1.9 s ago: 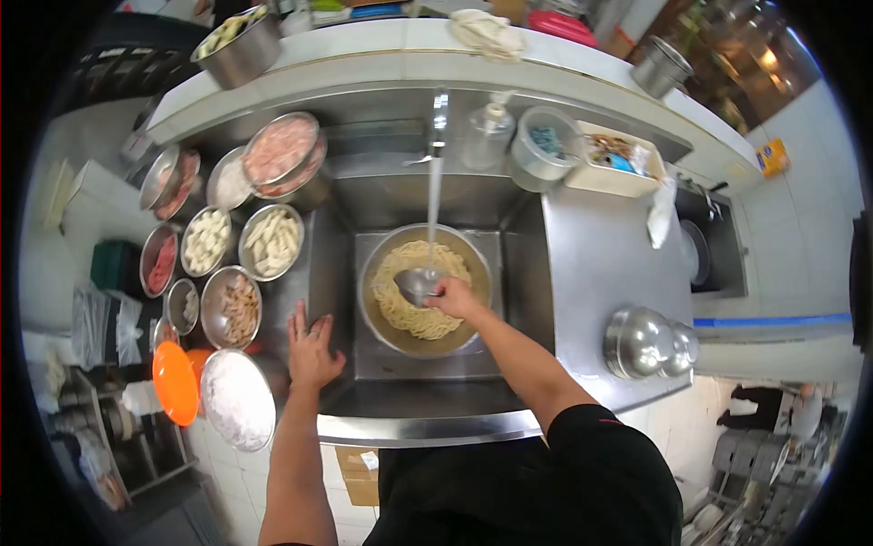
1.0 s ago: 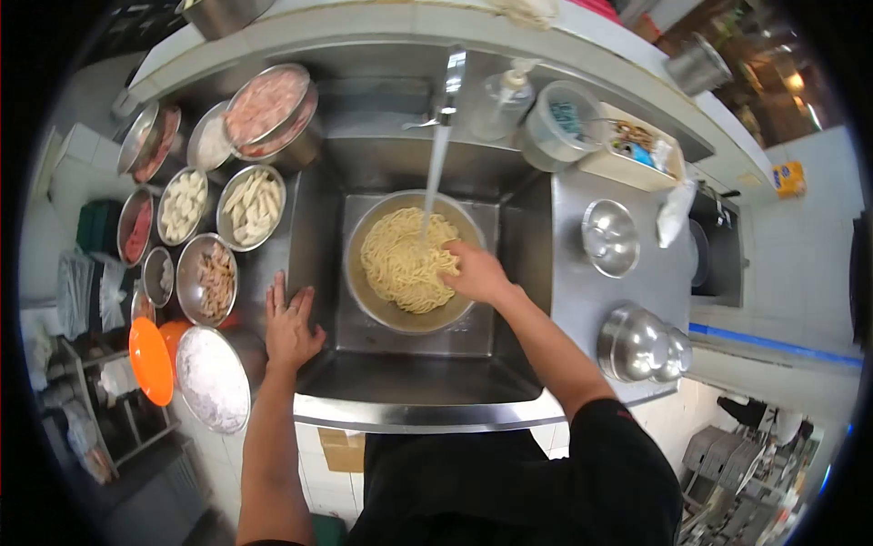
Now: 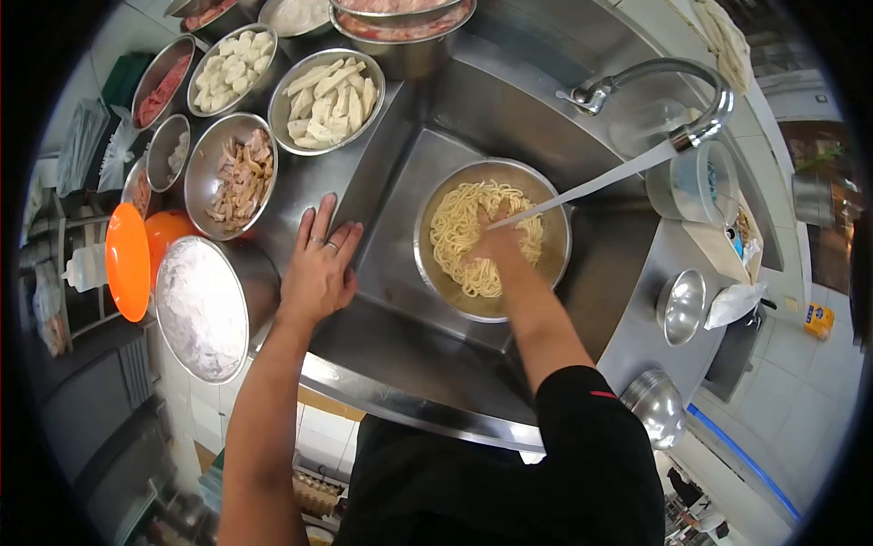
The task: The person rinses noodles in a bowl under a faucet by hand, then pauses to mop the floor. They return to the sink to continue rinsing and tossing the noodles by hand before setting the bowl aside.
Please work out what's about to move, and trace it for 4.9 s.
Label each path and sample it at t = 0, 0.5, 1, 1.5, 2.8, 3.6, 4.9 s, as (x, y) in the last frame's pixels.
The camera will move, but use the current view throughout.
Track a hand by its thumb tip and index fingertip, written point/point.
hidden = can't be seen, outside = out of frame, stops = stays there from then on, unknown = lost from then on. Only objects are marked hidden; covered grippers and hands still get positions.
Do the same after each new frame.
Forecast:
yellow noodles: (480, 239) (468, 248) (465, 242) (459, 233) (466, 227) (467, 238) (486, 240)
right hand: (476, 256)/(485, 202) (496, 222)/(492, 202) (473, 279)/(503, 239) (445, 240)/(460, 205) (482, 243)/(477, 208) (469, 287)/(471, 239) (493, 233)/(496, 206)

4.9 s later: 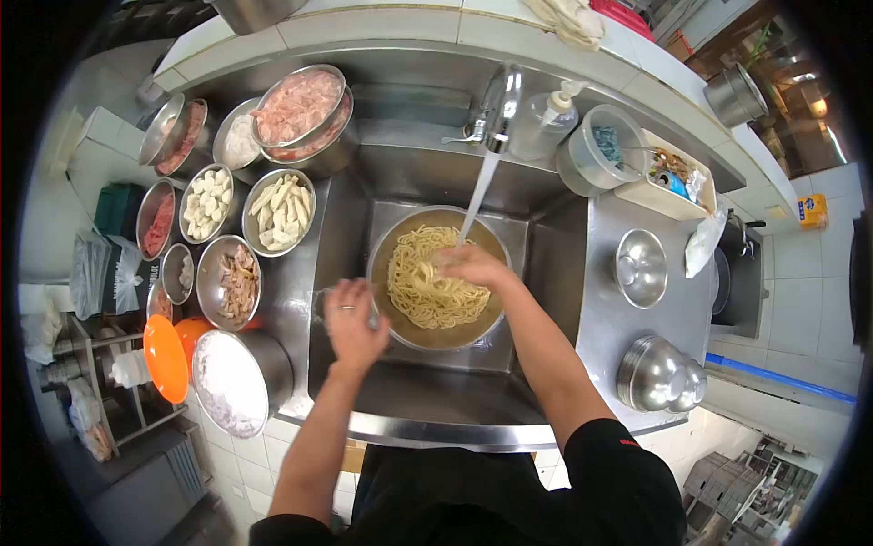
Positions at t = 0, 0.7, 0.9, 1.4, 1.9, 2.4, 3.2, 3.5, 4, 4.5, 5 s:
left hand: (378, 310)/(371, 283) (436, 256)/(433, 255) (439, 251)/(436, 243) (421, 246)/(418, 240) (452, 276)/(451, 252) (429, 278)/(397, 267) (430, 258)/(427, 246) (422, 267)/(422, 260) (418, 266)/(436, 266) (444, 247)/(447, 244) (468, 232)/(469, 228)
right hand: (438, 271)/(440, 248) (446, 265)/(437, 272) (445, 255)/(445, 248) (448, 260)/(445, 249) (439, 250)/(432, 252) (459, 259)/(462, 246) (452, 267)/(452, 251) (438, 272)/(437, 252) (427, 280)/(426, 281) (453, 259)/(457, 249) (449, 216)/(443, 221)

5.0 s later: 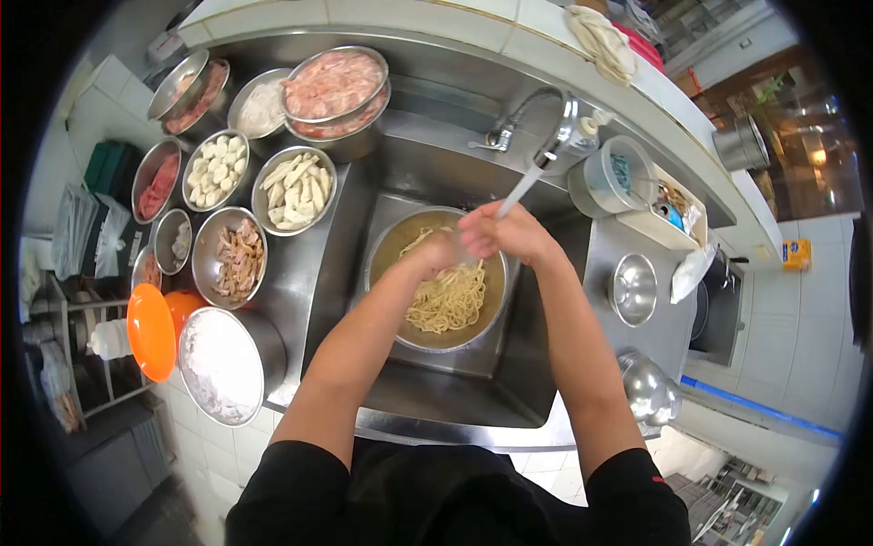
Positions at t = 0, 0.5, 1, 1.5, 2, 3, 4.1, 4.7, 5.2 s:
yellow noodles: (442, 291) (442, 291) (442, 291) (434, 274) (427, 274) (428, 270) (427, 252) (423, 255) (431, 258)
left hand: (482, 236)/(480, 233) (483, 220)/(482, 234) (341, 281)/(337, 269) (348, 273)/(349, 260) (345, 266)/(344, 263) stops
right hand: (471, 219)/(463, 223) (482, 218)/(469, 223) (467, 235)/(458, 239) (439, 306)/(428, 264) (435, 270)/(440, 253) (436, 270)/(437, 243) (472, 238)/(463, 228) (480, 233)/(464, 221) (407, 275)/(396, 254)

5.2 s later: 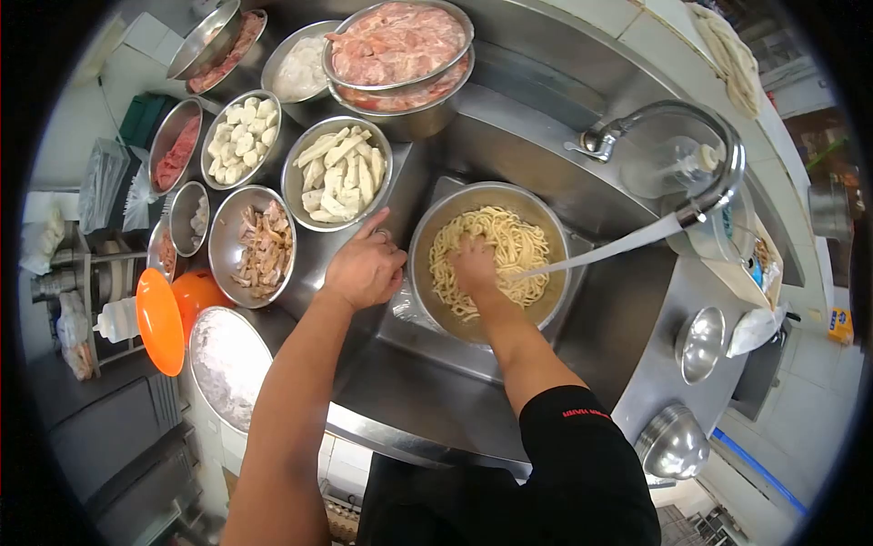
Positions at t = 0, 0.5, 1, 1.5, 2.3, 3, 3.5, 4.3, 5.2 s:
yellow noodles: (491, 259) (483, 270) (494, 284) (482, 272) (485, 288) (491, 292) (492, 273) (495, 282) (489, 283)
right hand: (461, 273)/(451, 247) (523, 273)/(514, 254) (560, 272)/(545, 252) (496, 254)/(493, 229) (531, 280)/(519, 257) (553, 273)/(545, 251) (466, 288)/(460, 255) (548, 272)/(538, 249) (538, 274)/(521, 248)

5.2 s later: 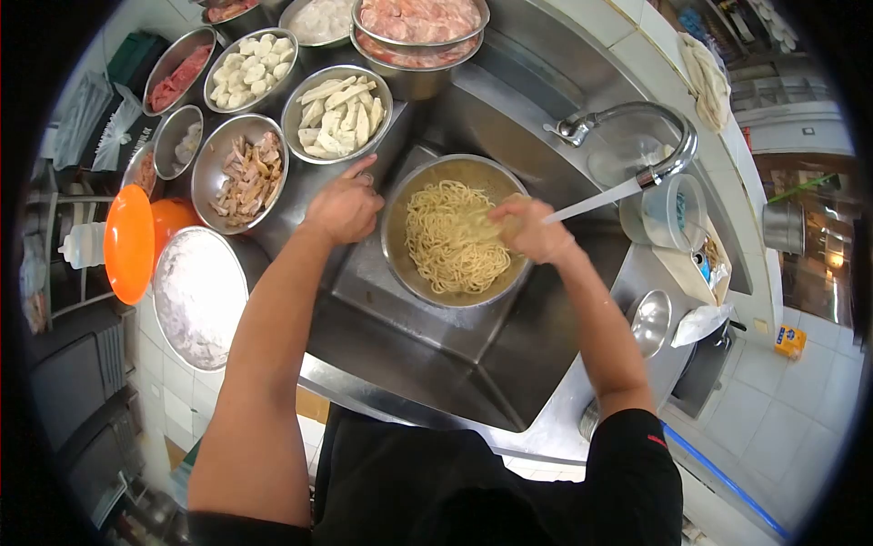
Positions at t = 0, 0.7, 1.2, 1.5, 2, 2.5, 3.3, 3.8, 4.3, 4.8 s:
yellow noodles: (458, 238) (450, 225) (450, 234) (452, 233) (448, 234) (449, 226) (441, 228) (447, 233) (454, 229) (444, 230)
right hand: (505, 234)/(491, 210) (458, 246)/(461, 236) (482, 246)/(476, 210) (464, 238)/(467, 214) (499, 248)/(472, 234) (494, 233)/(475, 220) (432, 241)/(450, 202) (484, 246)/(481, 211) (521, 219)/(514, 189) (462, 254)/(470, 215)

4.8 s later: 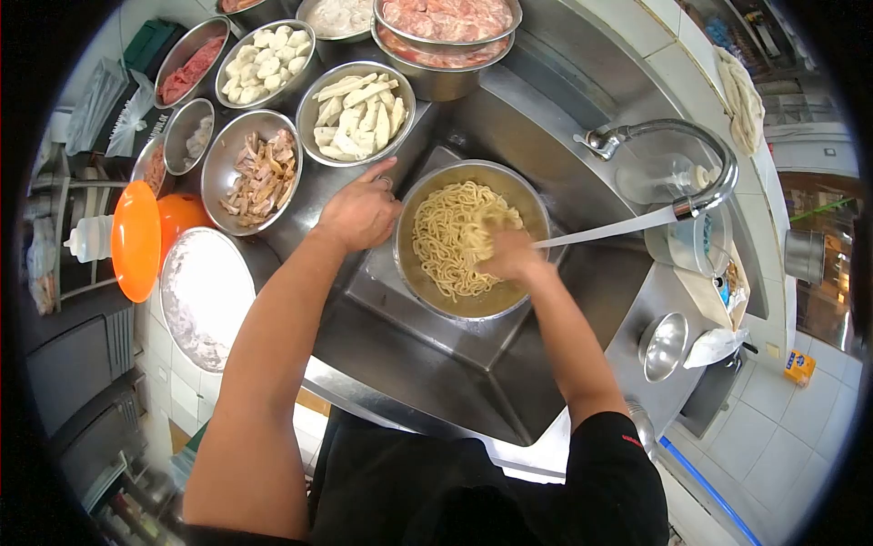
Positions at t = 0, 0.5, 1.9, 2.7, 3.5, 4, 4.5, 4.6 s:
yellow noodles: (464, 238) (471, 234) (477, 254) (464, 262) (474, 256) stops
right hand: (481, 264)/(491, 223) (448, 245)/(449, 238) (528, 234)/(529, 222) (469, 235)/(467, 231) (445, 280)/(444, 234) (467, 241)/(462, 227) (497, 251)/(506, 227) (486, 244)/(492, 223)

